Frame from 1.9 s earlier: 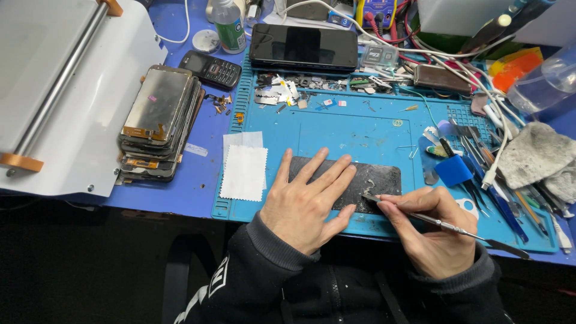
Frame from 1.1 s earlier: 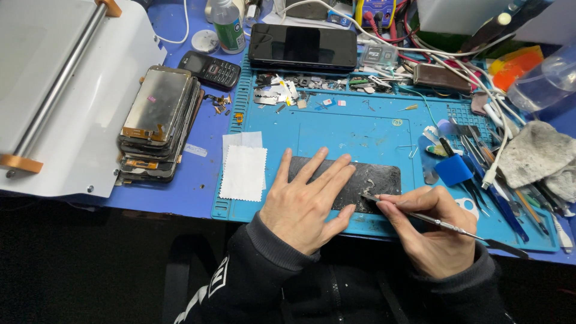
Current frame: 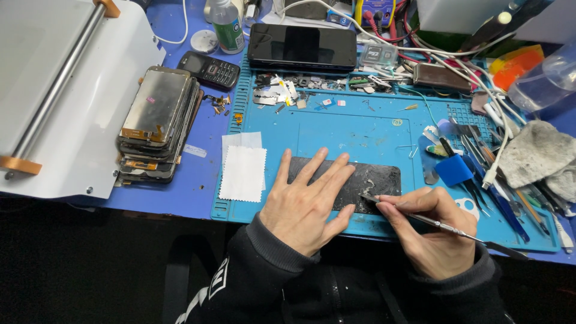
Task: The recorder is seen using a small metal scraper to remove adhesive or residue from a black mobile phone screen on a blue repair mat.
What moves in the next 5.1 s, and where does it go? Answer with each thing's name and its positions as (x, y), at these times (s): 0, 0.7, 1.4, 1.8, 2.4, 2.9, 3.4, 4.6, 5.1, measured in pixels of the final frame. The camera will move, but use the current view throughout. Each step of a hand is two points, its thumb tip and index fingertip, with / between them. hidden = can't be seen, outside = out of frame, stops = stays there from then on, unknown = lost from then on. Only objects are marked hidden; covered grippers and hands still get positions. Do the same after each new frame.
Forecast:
metal scraper tool: (444, 227) (444, 227) (444, 226) (449, 224) (452, 192) (453, 196) (448, 207) stops
right hand: (383, 205)/(404, 208) (384, 205)/(405, 208) (384, 205)/(405, 207) (388, 203)/(407, 206) (402, 192)/(423, 184) (397, 195)/(412, 192) (392, 203)/(406, 202) stops

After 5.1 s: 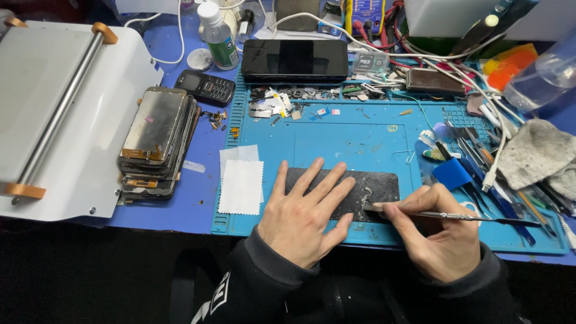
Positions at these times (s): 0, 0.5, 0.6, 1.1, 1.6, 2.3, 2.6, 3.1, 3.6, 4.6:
metal scraper tool: (448, 216) (446, 216) (448, 217) (446, 217) (445, 219) (447, 221) (441, 224) (449, 218) (434, 229) (448, 203)
right hand: (389, 210)/(406, 213) (388, 211)/(405, 213) (388, 211)/(406, 213) (389, 212)/(405, 214) (388, 212)/(405, 214) (388, 210)/(405, 216) (383, 213)/(399, 215) (389, 211)/(405, 211) (379, 215)/(394, 218) (394, 205)/(417, 197)

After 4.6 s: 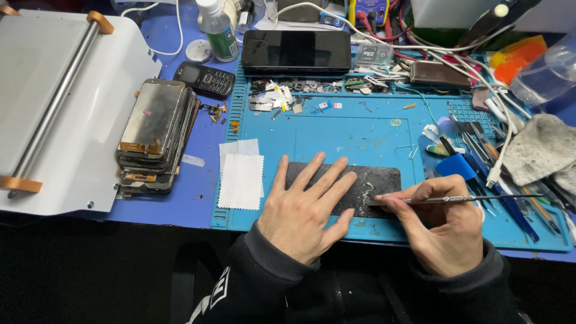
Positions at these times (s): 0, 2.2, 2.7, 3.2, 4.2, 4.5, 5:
metal scraper tool: (452, 199) (452, 206) (448, 212) (447, 211) (448, 209) stops
right hand: (397, 201)/(420, 193) (396, 201)/(414, 199) (390, 205)/(408, 205) (390, 205)/(407, 203) (392, 205)/(401, 195) (396, 204)/(408, 193) (398, 203)/(412, 190)

